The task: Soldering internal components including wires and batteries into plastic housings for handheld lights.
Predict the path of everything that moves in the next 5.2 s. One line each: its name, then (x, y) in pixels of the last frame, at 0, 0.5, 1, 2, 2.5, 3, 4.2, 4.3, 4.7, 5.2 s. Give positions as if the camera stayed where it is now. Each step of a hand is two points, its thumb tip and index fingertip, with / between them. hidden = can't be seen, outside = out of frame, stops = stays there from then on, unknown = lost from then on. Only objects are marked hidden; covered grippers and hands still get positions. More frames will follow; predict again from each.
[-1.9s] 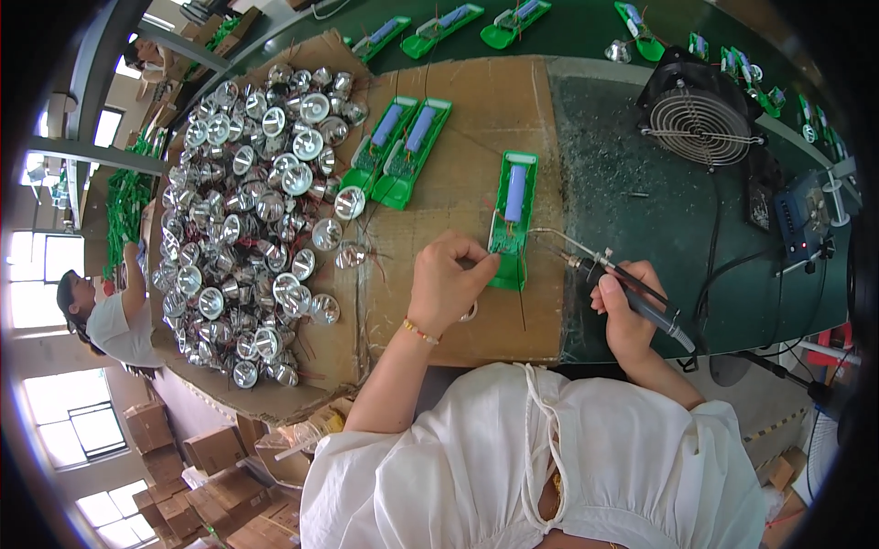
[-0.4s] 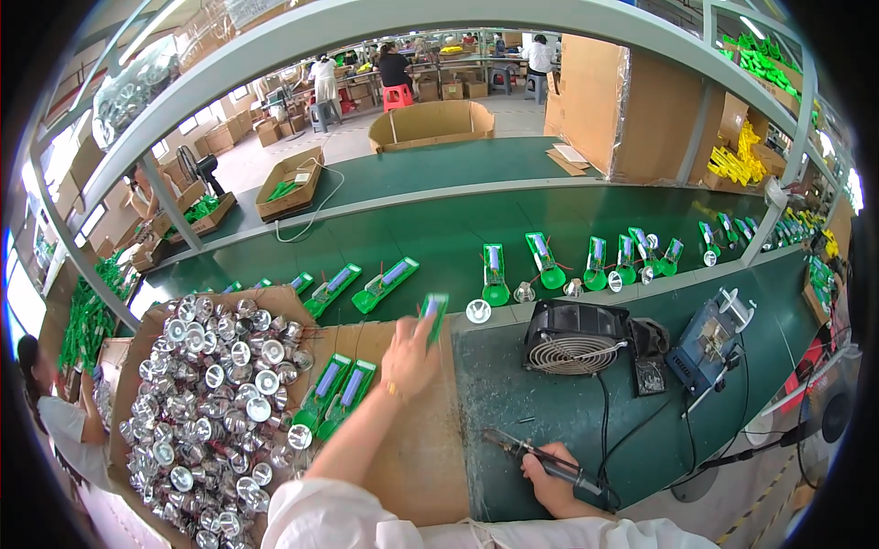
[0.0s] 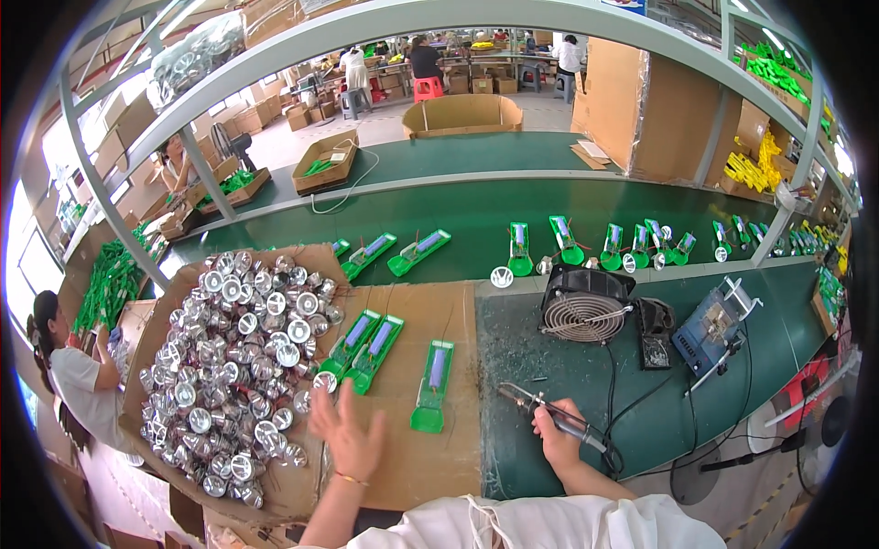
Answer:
soldering iron with solder feeder: (563, 419) (563, 417) (567, 417) (524, 442) (511, 428) (511, 421) (532, 432) (532, 433) (516, 436) (519, 438)
silver reflector with wires: hidden (333, 433) hidden hidden hidden hidden (401, 441) (401, 441) hidden hidden
left hand: (377, 414)/(347, 381) (350, 437)/(350, 431) (406, 423)/(402, 424) (420, 413)/(417, 409) (421, 413)/(417, 411) (420, 412)/(419, 411) (402, 413)/(397, 411) (394, 408)/(393, 405) (422, 413)/(418, 411) (426, 412)/(422, 411)
right hand: (538, 408)/(544, 410) (540, 405)/(547, 407) (542, 403)/(550, 405) (494, 437)/(504, 431) (482, 419)/(490, 416) (484, 411)/(491, 413) (507, 421)/(512, 420) (508, 424)/(514, 420) (486, 427)/(497, 423) unknown

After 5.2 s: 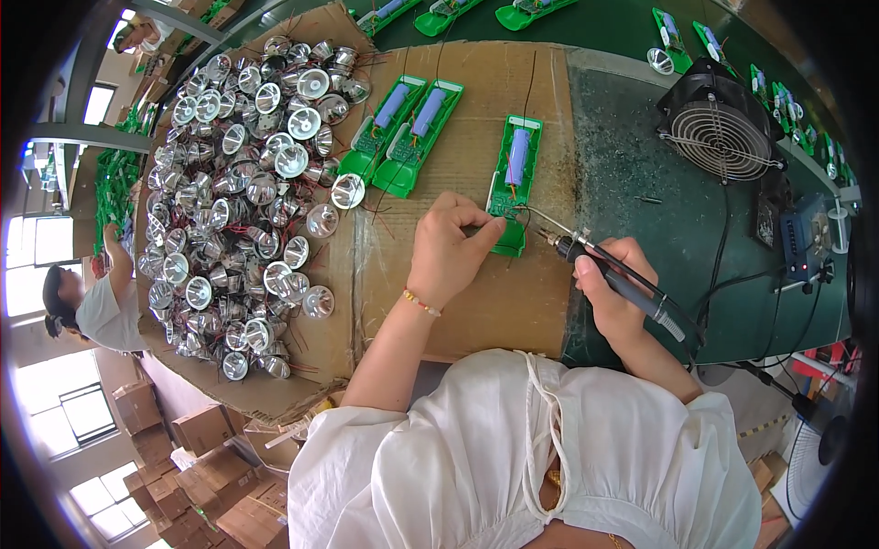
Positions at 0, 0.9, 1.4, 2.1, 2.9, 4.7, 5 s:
soldering iron with solder feeder: (626, 289) (631, 294) (616, 276) (627, 279) (624, 281) (698, 267) (697, 272)
left hand: (498, 223)/(491, 220) (502, 244)/(500, 239) (495, 214)/(484, 220) (494, 214)/(480, 220) (500, 242)/(502, 218) (485, 236)/(489, 213) (465, 211)/(463, 203)

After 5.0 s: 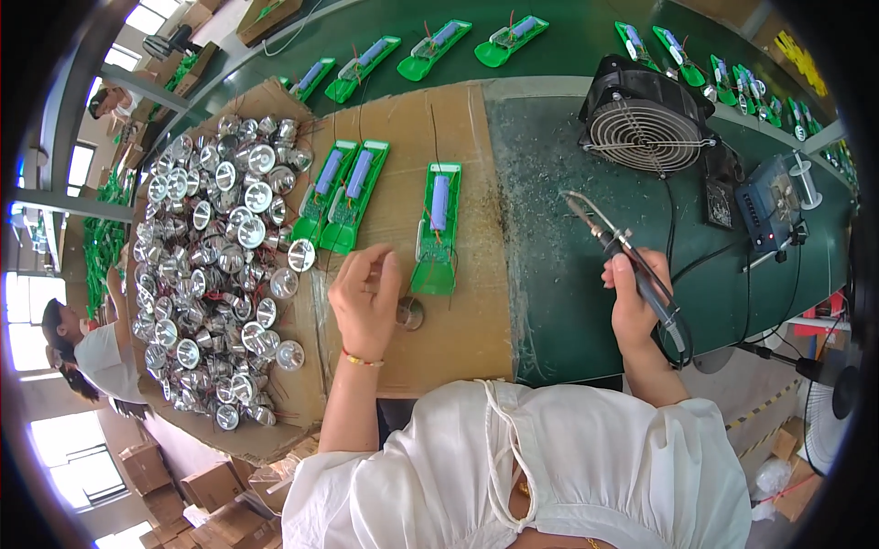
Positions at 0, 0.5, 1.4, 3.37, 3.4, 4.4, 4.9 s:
soldering iron with solder feeder: (640, 276) (619, 292) (613, 275) (562, 324) (561, 324) (558, 327) (586, 342)
green housing with battery: (438, 226) (541, 56) (593, 50) stops
green housing with battery: (511, 40) (511, 40) (478, 94) (456, 254) stops
silver reflector with wires: (408, 314) (511, 111) (559, 75) stops
left hand: (401, 263)/(398, 255) (506, 80)/(501, 86) (454, 115)/(444, 126) (443, 287)/(430, 292) stops
right hand: (616, 257)/(625, 254) (585, 277)/(597, 272) (585, 258)/(594, 258) (522, 312)/(536, 307) (522, 312)/(536, 308) (523, 314)/(534, 308) (561, 332)/(571, 320)

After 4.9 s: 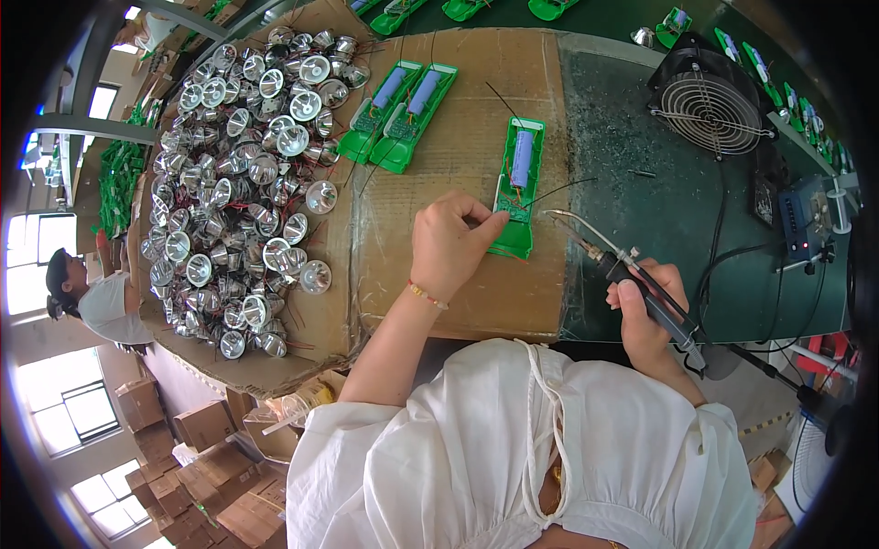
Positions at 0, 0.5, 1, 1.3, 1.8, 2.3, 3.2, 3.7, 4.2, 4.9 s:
soldering iron with solder feeder: (643, 295) (635, 298) (630, 290) (627, 285) (633, 292) (661, 282) (655, 267) (673, 261) (646, 278) (629, 281)
green housing with battery: (551, 7) (551, 7) (551, 7) (551, 7) (551, 7) (551, 7) (566, 37) (524, 179) stops
left hand: (499, 218)/(485, 221) (504, 242)/(500, 234) (510, 245)/(509, 238) (501, 223)/(494, 225) (501, 222)/(494, 226) (494, 230)/(483, 231) (538, 62)/(530, 70) (351, 169)/(341, 172) (465, 220)/(463, 215) (504, 218)/(497, 219)

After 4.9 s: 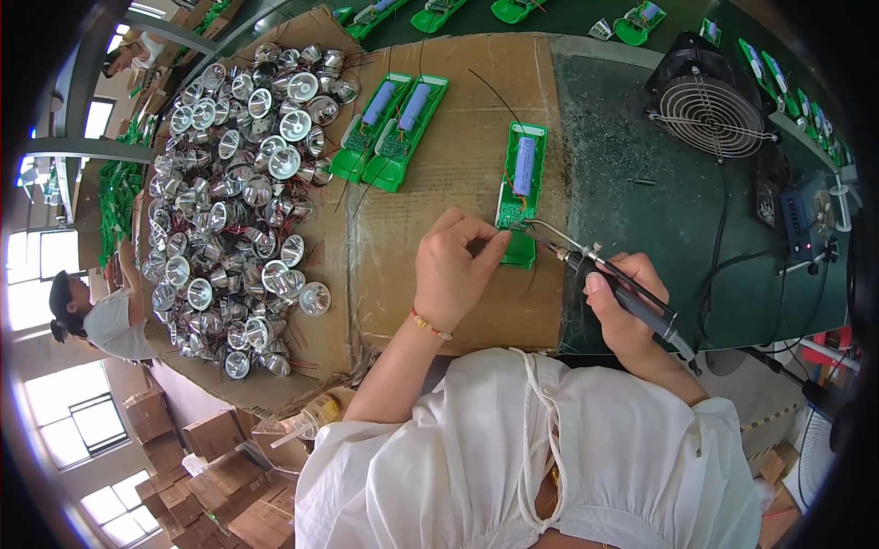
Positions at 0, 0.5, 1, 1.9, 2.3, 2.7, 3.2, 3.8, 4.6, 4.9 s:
soldering iron with solder feeder: (629, 296) (639, 295) (635, 297) (644, 284) (664, 282) (670, 284) (667, 276) (677, 260) (628, 287) (626, 281)
green housing with battery: (521, 192) (521, 192) (521, 192) (521, 192) (521, 192) (596, 37) (628, 15) stops
green housing with battery: (516, 8) (516, 8) (516, 8) (516, 8) (516, 8) (516, 8) (538, 31) (519, 187) stops
silver reflector with wires: hidden hidden hidden hidden (480, 268) (571, 68) (589, 29) stops
silver reflector with wires: (284, 162) (284, 162) (284, 162) (284, 162) (284, 162) (284, 162) (280, 167) (275, 172) (484, 278) (484, 277)
left hand: (501, 235)/(493, 235) (500, 243)/(493, 235) (495, 239)/(487, 236) (497, 233)/(485, 239) (482, 241)/(477, 239) (560, 51)/(555, 51) (505, 61)/(496, 71) (311, 188)/(307, 181) (501, 227)/(493, 232) (500, 224)/(492, 229)
right hand: (592, 277)/(604, 272) (613, 278)/(622, 273) (602, 275)/(611, 270) (611, 260)/(618, 256) (639, 262)/(646, 259) (634, 258)/(643, 258) (643, 259)/(652, 257) (656, 237)/(659, 235) (592, 267)/(605, 263) (586, 260)/(599, 258)

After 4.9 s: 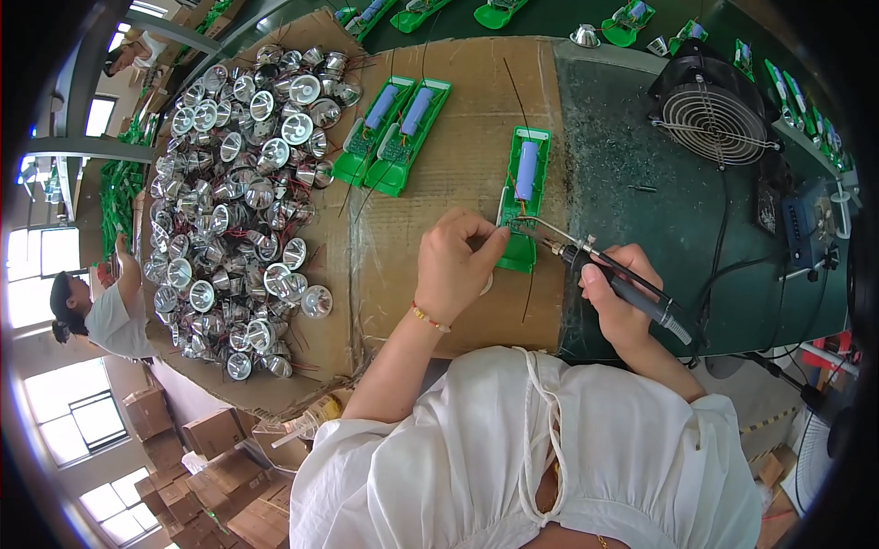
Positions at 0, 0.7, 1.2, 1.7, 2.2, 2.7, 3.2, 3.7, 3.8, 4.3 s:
soldering iron with solder feeder: (625, 287) (631, 285) (643, 292) (645, 295) (629, 289) (621, 292) (640, 290) (625, 288) (627, 286) (645, 287)
silver reflector with wires: (483, 283) (482, 281) (481, 283) (474, 265) (467, 247) stops
left hand: (501, 229)/(492, 234) (504, 231)/(492, 235) (503, 236)/(489, 235) (465, 235)/(468, 220) (491, 234)/(484, 233) stops
right hand: (585, 265)/(598, 264) (596, 266)/(607, 263) (613, 269)/(622, 266) (616, 277)/(624, 272) (591, 268)/(603, 264) (581, 267)/(598, 264) (605, 266)/(617, 261) (588, 266)/(600, 261) (595, 265)/(607, 258) (616, 266)/(628, 260)

